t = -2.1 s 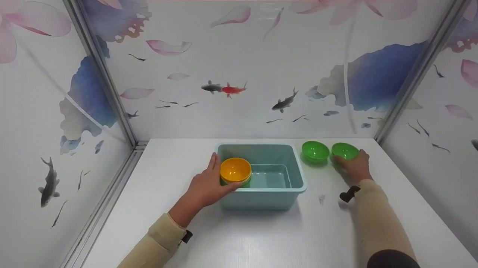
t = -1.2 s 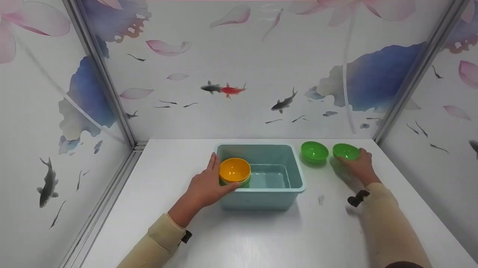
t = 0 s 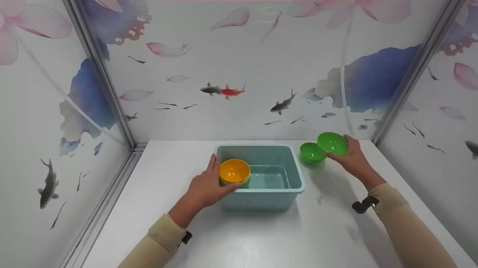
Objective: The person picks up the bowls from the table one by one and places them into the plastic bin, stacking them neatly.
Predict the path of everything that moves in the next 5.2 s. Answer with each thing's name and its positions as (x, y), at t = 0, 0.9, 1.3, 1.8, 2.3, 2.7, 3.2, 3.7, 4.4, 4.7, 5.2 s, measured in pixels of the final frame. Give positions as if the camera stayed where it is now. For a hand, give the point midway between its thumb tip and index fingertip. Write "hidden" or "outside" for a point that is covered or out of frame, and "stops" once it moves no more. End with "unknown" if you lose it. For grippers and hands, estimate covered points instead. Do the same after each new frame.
green plastic bowl: (332, 144) (308, 141) (295, 142) (278, 145) (263, 149) (253, 150) (246, 151) (241, 152) (237, 153) (236, 158) (235, 162)
right hand: (338, 145) (313, 140) (300, 142) (284, 146) (270, 150) (261, 151) (253, 152) (247, 152) (244, 153) (241, 157) (238, 162)

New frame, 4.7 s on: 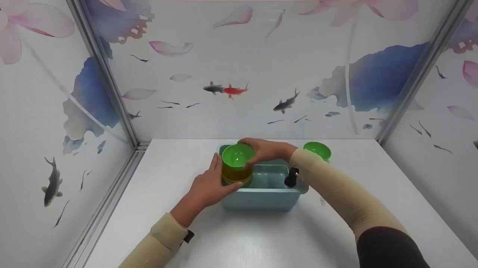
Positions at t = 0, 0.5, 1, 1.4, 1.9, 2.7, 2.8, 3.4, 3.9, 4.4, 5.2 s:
green plastic bowl: (238, 157) (237, 162) (237, 165) stops
right hand: (243, 156) (241, 162) (240, 165) (241, 168) (241, 168) (254, 157) (259, 155) (295, 149) (317, 156) (320, 160) (327, 154)

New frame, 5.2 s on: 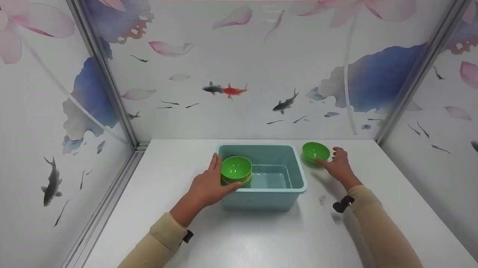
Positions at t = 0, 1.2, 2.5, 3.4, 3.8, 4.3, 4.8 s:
green plastic bowl: (315, 153) (316, 153) (315, 152) (313, 147) (312, 143) (310, 139) (300, 140)
right hand: (326, 154) (322, 152) (321, 152) (316, 147) (317, 143) (313, 140) (305, 140)

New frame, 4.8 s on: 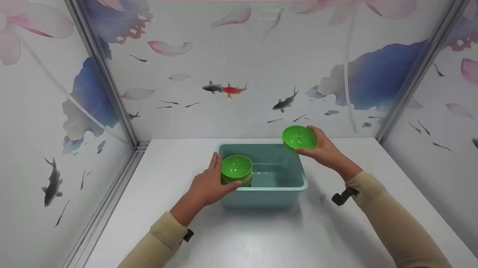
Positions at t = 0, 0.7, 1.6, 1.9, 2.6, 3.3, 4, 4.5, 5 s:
green plastic bowl: (299, 139) (278, 140) (254, 140) (248, 140) (241, 143) (238, 154) (236, 161) stops
right hand: (305, 139) (283, 141) (259, 141) (253, 141) (247, 143) (242, 155) (240, 161) (240, 165) (240, 165)

